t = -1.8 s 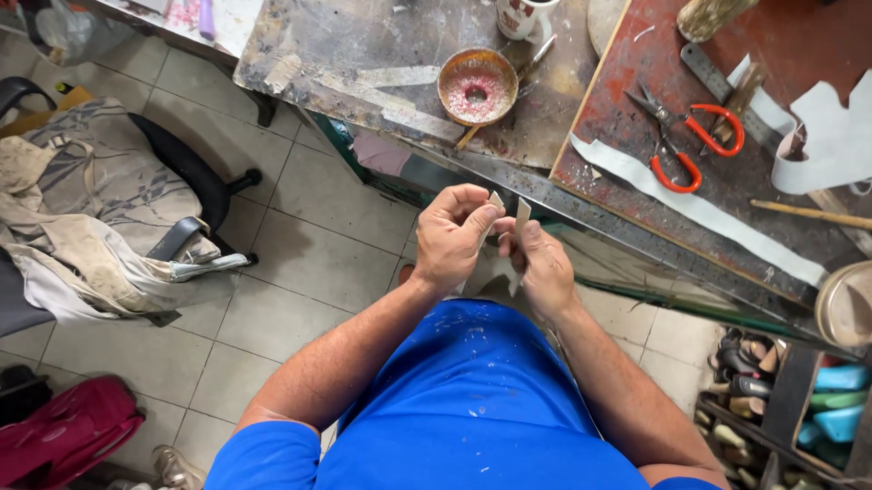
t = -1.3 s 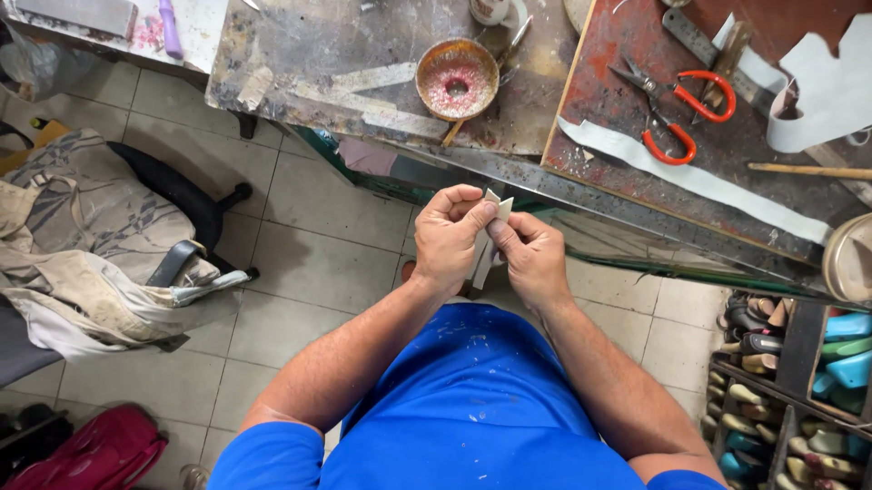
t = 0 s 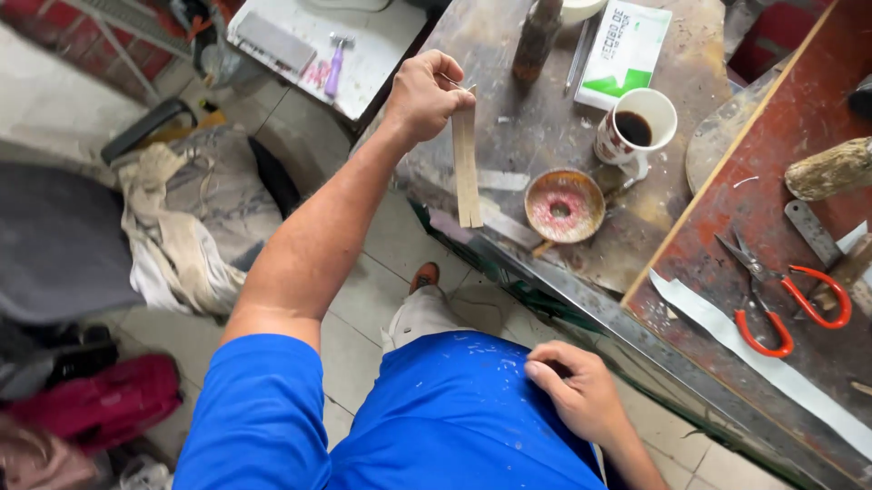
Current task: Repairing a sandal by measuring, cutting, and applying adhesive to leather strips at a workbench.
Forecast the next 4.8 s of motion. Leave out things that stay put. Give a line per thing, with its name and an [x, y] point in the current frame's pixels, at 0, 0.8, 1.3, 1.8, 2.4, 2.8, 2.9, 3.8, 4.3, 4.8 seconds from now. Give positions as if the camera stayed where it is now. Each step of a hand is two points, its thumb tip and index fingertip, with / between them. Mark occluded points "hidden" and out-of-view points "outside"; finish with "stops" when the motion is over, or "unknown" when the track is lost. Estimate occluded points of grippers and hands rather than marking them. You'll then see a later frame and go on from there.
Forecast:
beige leather strip: [459, 166] [446, 106] stops
beige leather strip: [471, 166] [459, 112] stops
long wooden brush: outside outside outside outside outside outside outside outside [850, 229] [860, 240]
crusty glue jar: [828, 170] [828, 170] [828, 170] [828, 170] [828, 170] [828, 170] [828, 170] outside [629, 186] [527, 139]
metal jar lid: outside outside outside outside outside outside outside outside [654, 176] [539, 121]
left hand: [472, 101]/[460, 84] [448, 102]/[457, 72] unknown
right hand: [530, 365]/[528, 369] [585, 307]/[589, 317] outside outside outside outside outside outside [824, 243]/[852, 233] [616, 160]/[652, 176]

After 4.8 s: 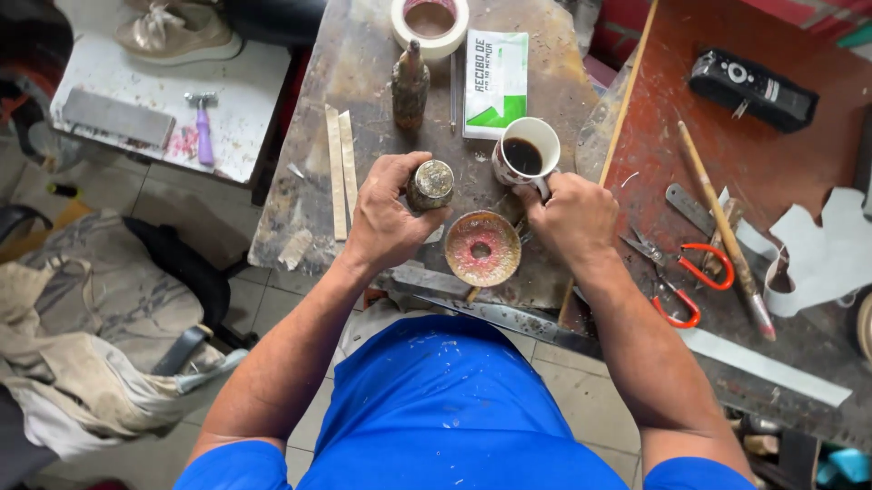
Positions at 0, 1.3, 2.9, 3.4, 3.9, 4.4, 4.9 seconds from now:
long wooden brush: [726, 231] [739, 215] [749, 221] stops
crusty glue jar: [428, 189] [503, 162] [480, 167] [479, 162] [482, 160] [483, 165] [479, 170]
metal jar lid: [435, 178] [516, 154] [492, 154] [488, 149] [491, 148] [495, 156] [495, 160]
white and red coffee mug: [526, 152] [555, 102] [660, 361] [644, 236] [633, 149] [625, 86] [585, 94]
left hand: [446, 211]/[427, 156] [506, 191]/[507, 144] [489, 192]/[487, 144] [489, 189]/[487, 142] [496, 188]/[491, 146] [493, 194]/[484, 139] [489, 197]/[485, 158]
right hand: [516, 193]/[551, 199] [743, 272]/[745, 258] [849, 333]/[784, 317] unknown

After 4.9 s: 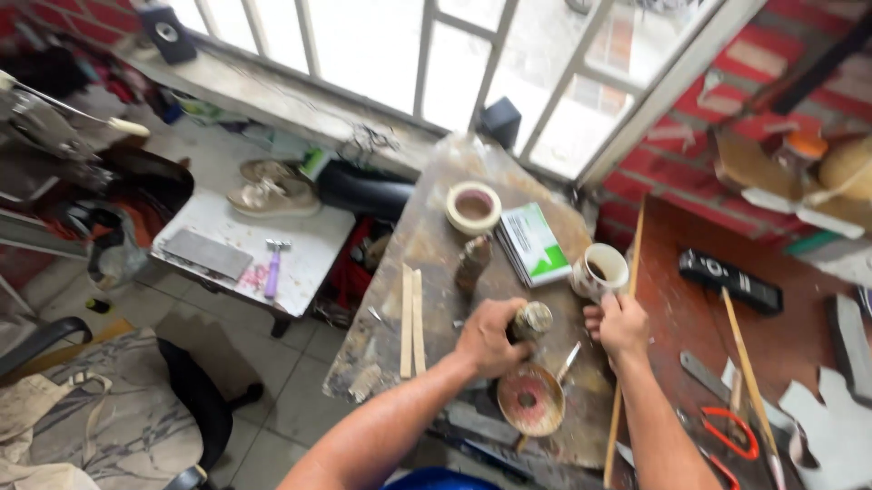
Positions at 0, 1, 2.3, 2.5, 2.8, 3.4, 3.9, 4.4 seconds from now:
long wooden brush: [752, 388] [752, 388] [752, 388] [752, 388] [743, 370] [743, 374] [740, 377] [811, 382]
crusty glue jar: [526, 324] [567, 467] [549, 366] [549, 325] [542, 312] [540, 319] stops
metal jar lid: [537, 317] [571, 457] [608, 353] [586, 351] stops
left hand: [535, 347]/[532, 315] outside/[582, 483] [554, 404]/[557, 359] [559, 355]/[557, 314] [547, 338]/[538, 287] [513, 366]/[495, 303] [416, 389]/[398, 334] [346, 353]/[333, 315]
right hand: [607, 296]/[599, 300] [595, 476]/[594, 449] [614, 373]/[604, 340] [621, 365]/[629, 327] [746, 401]/[747, 387] [734, 398]/[745, 386] [737, 386]/[740, 378] [783, 354]/[816, 370]

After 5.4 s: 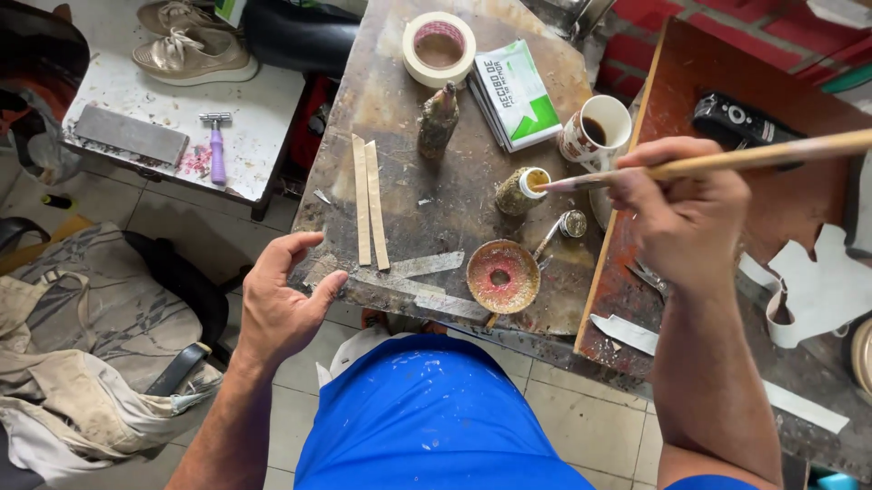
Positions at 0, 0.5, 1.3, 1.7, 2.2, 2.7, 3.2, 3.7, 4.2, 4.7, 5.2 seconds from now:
beige leather strip: [361, 200] [361, 200] [361, 200] [361, 200] [361, 200] [361, 200] [361, 200] [348, 194] [334, 208] [338, 204] [341, 194]
long wooden brush: [722, 162] [713, 138] [624, 139] [715, 126] [730, 212] [772, 236] [688, 261] [480, 309] [548, 330] [489, 283] [406, 213]
pink-stained round bowl: [503, 276] [503, 276] [503, 276] [503, 276] [497, 281] [528, 294] [519, 291] stops
left hand: [343, 274]/[319, 238] [416, 264]/[396, 223] [517, 214]/[516, 164] [518, 214]/[515, 163] [473, 288]/[463, 263] [495, 300]/[488, 263] [350, 231]/[348, 218] [354, 245]/[359, 207] [328, 253]/[343, 177] [324, 221]/[335, 145] [298, 213]/[324, 141]
right hand: [619, 166]/[633, 160] [608, 152]/[620, 151] [544, 166]/[556, 161] [587, 145]/[594, 145] [661, 184]/[670, 195] [694, 206]/[715, 194] [701, 280]/[710, 254] [470, 280]/[484, 278] [517, 296]/[532, 289] [450, 254]/[461, 250] [360, 184]/[361, 172]

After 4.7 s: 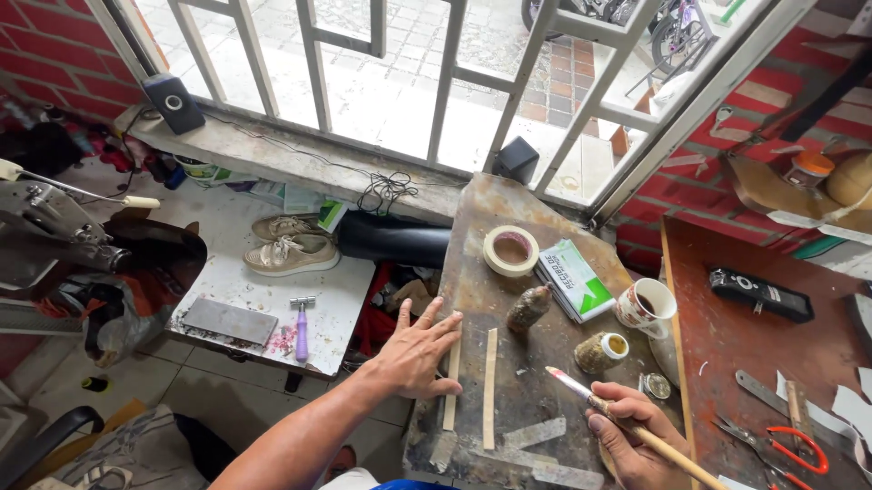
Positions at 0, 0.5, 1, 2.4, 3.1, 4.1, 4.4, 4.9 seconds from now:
beige leather strip: [452, 374] [442, 353] stops
long wooden brush: [654, 442] [595, 393] [576, 334] [563, 301] [570, 414] [562, 452] [561, 368] [559, 300]
left hand: [463, 392]/[460, 327] [447, 388]/[451, 325] [451, 396]/[451, 300] [452, 398]/[444, 295] [428, 361]/[443, 294] [423, 350]/[444, 296] [424, 357]/[443, 295] [446, 379]/[435, 293]
right hand: [595, 418]/[608, 413] [514, 362]/[516, 353] [476, 338]/[493, 324] [465, 321]/[481, 316] [461, 423]/[469, 416] [452, 417]/[458, 414] [468, 369]/[481, 364] [460, 311]/[475, 308]

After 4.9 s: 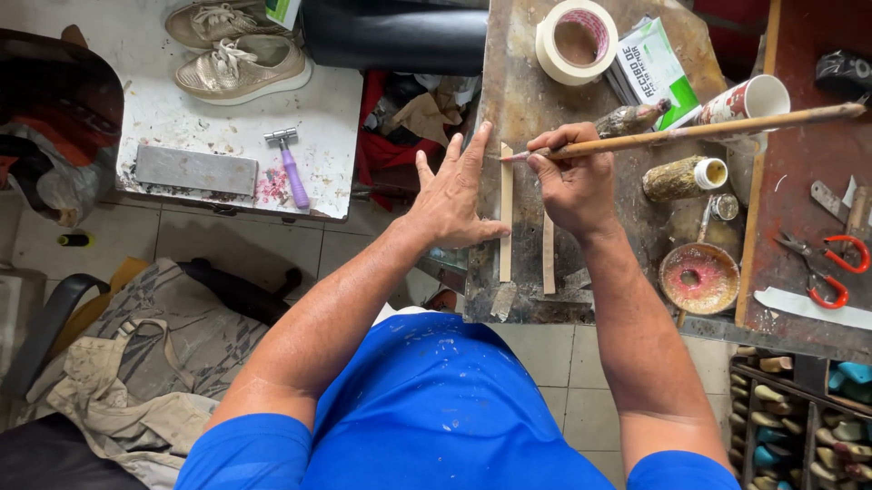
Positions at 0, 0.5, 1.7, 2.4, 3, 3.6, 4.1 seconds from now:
long wooden brush: [688, 132] [651, 137] [647, 264] [569, 243] [564, 247] [650, 255] [735, 245]
left hand: [505, 235]/[485, 127] [504, 239]/[483, 130] [506, 236]/[486, 131] [503, 218]/[492, 221] [478, 219]/[481, 214] [460, 194]/[467, 198] [467, 219]/[461, 220]
right hand: [528, 153]/[553, 148] [527, 139]/[548, 138] [540, 338]/[551, 348] [527, 332]/[528, 313] [518, 324]/[522, 303] [560, 327]/[573, 319] [600, 310]/[621, 306]

